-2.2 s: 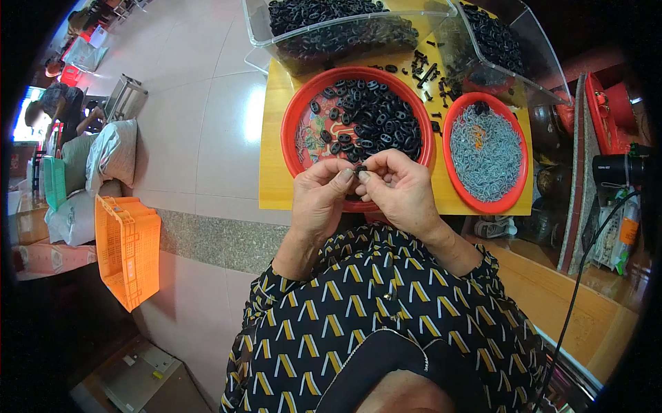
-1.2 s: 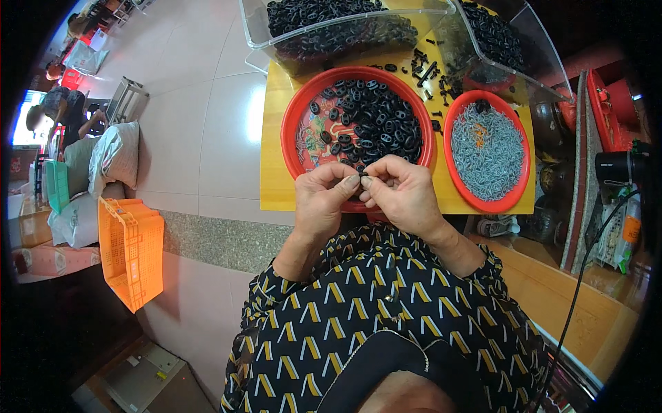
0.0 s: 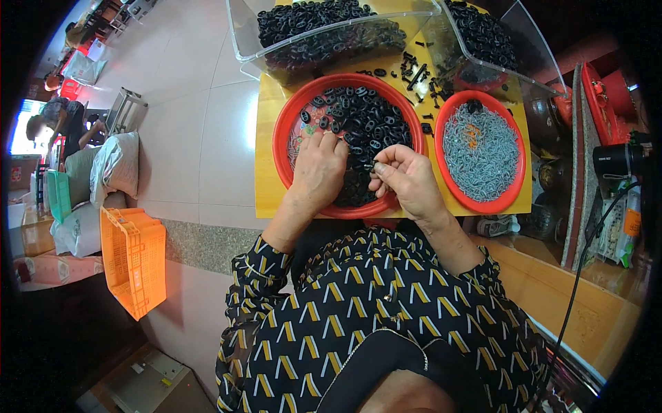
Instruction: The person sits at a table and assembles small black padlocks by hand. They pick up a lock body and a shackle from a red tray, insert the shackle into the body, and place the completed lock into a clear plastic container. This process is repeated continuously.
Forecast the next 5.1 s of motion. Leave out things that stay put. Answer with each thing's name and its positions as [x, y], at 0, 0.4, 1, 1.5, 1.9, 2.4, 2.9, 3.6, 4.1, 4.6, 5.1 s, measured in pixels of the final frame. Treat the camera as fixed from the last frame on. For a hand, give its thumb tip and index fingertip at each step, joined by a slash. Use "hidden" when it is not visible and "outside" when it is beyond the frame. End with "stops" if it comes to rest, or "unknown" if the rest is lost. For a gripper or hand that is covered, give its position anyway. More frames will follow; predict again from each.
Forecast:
small black plastic lock piece: [370, 167] [378, 153] [359, 165] [359, 174] [358, 176] [360, 177] [360, 177] [360, 178] [360, 179] [357, 183] [358, 187]
black oval lock body: hidden hidden [346, 175] [342, 176] [344, 178] [346, 180] [348, 180] [348, 180] [351, 181] [350, 183] [354, 187]
left hand: [339, 158]/[339, 152] [340, 163]/[346, 155] [347, 175]/[347, 161] [344, 186]/[343, 163] [347, 190]/[345, 166] [349, 191]/[348, 168] [350, 192]/[349, 169] [351, 192]/[349, 169] [354, 193]/[352, 170] [351, 192]/[352, 171] [354, 195]/[356, 175]
right hand: [378, 165]/[375, 164] [386, 151]/[383, 150] [366, 165]/[362, 162] [366, 173]/[364, 175] [363, 175]/[362, 178] [365, 176]/[366, 178] [366, 176]/[366, 180] [367, 177]/[368, 181] [365, 179]/[365, 179] stops

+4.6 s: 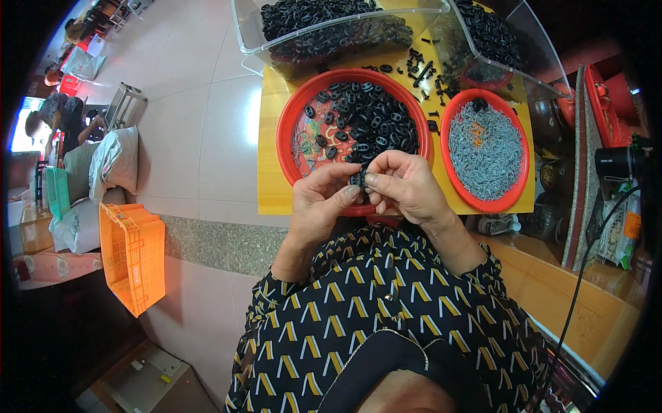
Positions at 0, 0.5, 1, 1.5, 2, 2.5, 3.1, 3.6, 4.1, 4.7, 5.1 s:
black oval lock body: [356, 180] [360, 184] [360, 181] [349, 174] [351, 181] [349, 176] [349, 176] [345, 178] [350, 179] [346, 171] [357, 165]
left hand: [357, 189]/[358, 168] [359, 192]/[362, 172] [360, 187]/[364, 168] [350, 185]/[348, 161] [353, 190]/[352, 168] [349, 184]/[347, 162] [351, 188]/[346, 166] [347, 187]/[342, 167] [349, 190]/[349, 167] [344, 180]/[343, 160] [349, 189]/[344, 160]
right hand: [369, 178]/[368, 178] [372, 181]/[368, 179] [367, 177]/[366, 175] [376, 169]/[371, 169] [360, 182]/[359, 174] [362, 177]/[357, 168] [361, 178]/[352, 163] [357, 182]/[351, 166] [360, 185]/[361, 171] [359, 181]/[354, 164] [373, 157]/[375, 159]

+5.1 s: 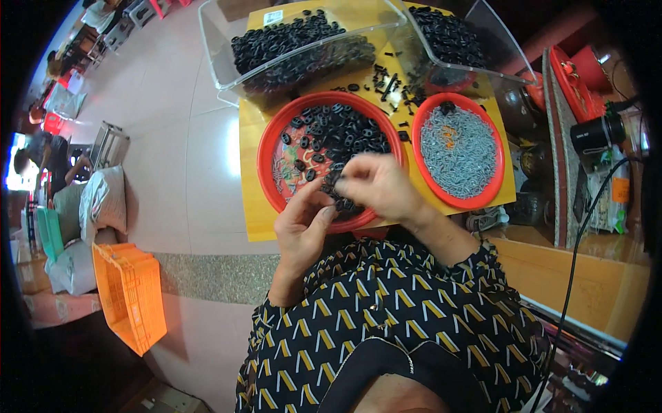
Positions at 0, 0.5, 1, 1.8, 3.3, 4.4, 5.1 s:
small black plastic lock piece: hidden hidden hidden hidden [312, 164] [300, 158] [299, 177]
left hand: [331, 208]/[323, 181] [284, 198]/[279, 186] [294, 185]/[292, 180] [296, 183]/[295, 174] [285, 171]/[284, 169] [282, 171]/[285, 173] [293, 178]/[292, 179]
right hand: [349, 174]/[352, 176] [589, 345]/[583, 318] unknown

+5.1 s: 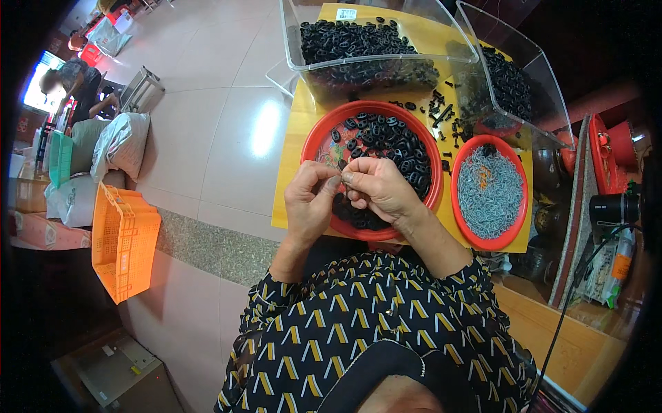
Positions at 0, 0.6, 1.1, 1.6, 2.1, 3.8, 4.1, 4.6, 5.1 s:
small black plastic lock piece: [342, 177] [351, 172] [361, 187] [367, 192] [366, 193] [370, 196] [382, 189] [385, 181] [375, 191]
left hand: [336, 176]/[335, 177] [342, 177]/[345, 182] [356, 187]/[356, 192] [355, 185]/[359, 191] [357, 187]/[360, 192] [366, 194]/[367, 199] [343, 168]/[339, 158] [359, 188]/[365, 182] [367, 205]/[369, 191]
right hand: [345, 173]/[343, 178] [360, 159]/[352, 160] [366, 187]/[364, 183] [372, 194]/[370, 191] [370, 196]/[371, 193] [370, 198]/[371, 198] [385, 188]/[385, 186] [392, 181]/[389, 179] [382, 189]/[380, 187]

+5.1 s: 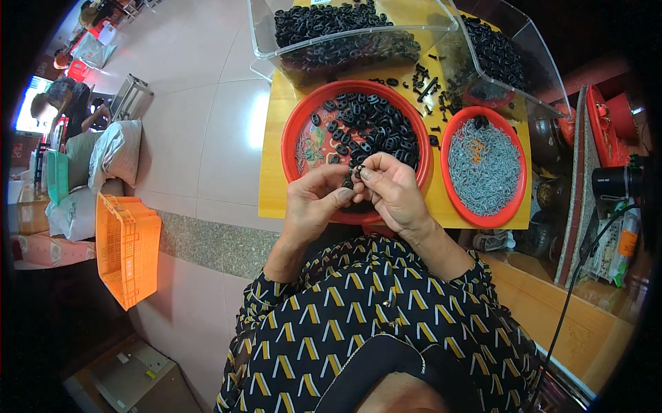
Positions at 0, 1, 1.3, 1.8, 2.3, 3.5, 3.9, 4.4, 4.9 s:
small black plastic lock piece: [358, 172] [361, 187] [365, 190] [362, 183] [363, 173] [365, 193] [363, 193] [364, 194] [357, 188]
black oval lock body: [348, 183] [344, 186] [347, 186] [350, 185] [357, 188] [353, 192] [357, 193] [360, 194] [352, 188]
left hand: [350, 188]/[352, 173] [346, 199]/[343, 174] [348, 199]/[347, 174] [353, 192]/[346, 178] [359, 195]/[358, 178] [354, 204]/[354, 180] [357, 203]/[358, 183] [357, 200]/[358, 184] [352, 196]/[353, 175]
right hand: [366, 170]/[363, 168] [366, 186]/[368, 188] [367, 188]/[370, 189] [369, 180]/[368, 180] [373, 172]/[372, 173] [369, 195]/[372, 194] [366, 196]/[368, 193] [368, 194]/[367, 191] [367, 181]/[363, 183]

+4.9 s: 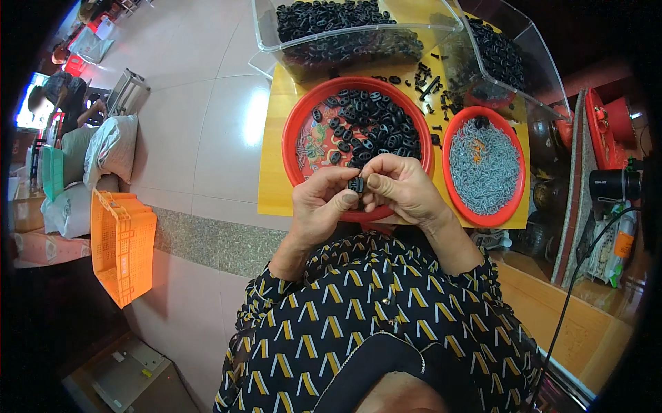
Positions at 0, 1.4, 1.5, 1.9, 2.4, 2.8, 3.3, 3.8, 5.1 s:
small black plastic lock piece: hidden hidden hidden hidden hidden hidden [353, 156] [360, 168] [362, 175]
left hand: [355, 193]/[355, 171] [326, 157]/[323, 151] [326, 155]/[323, 150] [312, 142]/[313, 141] [311, 149]/[313, 142] [313, 149]/[313, 144] [344, 166]/[343, 158] [353, 172]/[357, 167] [352, 173]/[347, 162]
right hand: [371, 178]/[365, 179] [376, 149]/[378, 144] [376, 145]/[378, 141] [358, 160]/[358, 158] [384, 122]/[381, 119] [364, 124]/[357, 120] [359, 158]/[357, 153] [366, 167]/[366, 161] [366, 177]/[369, 174]

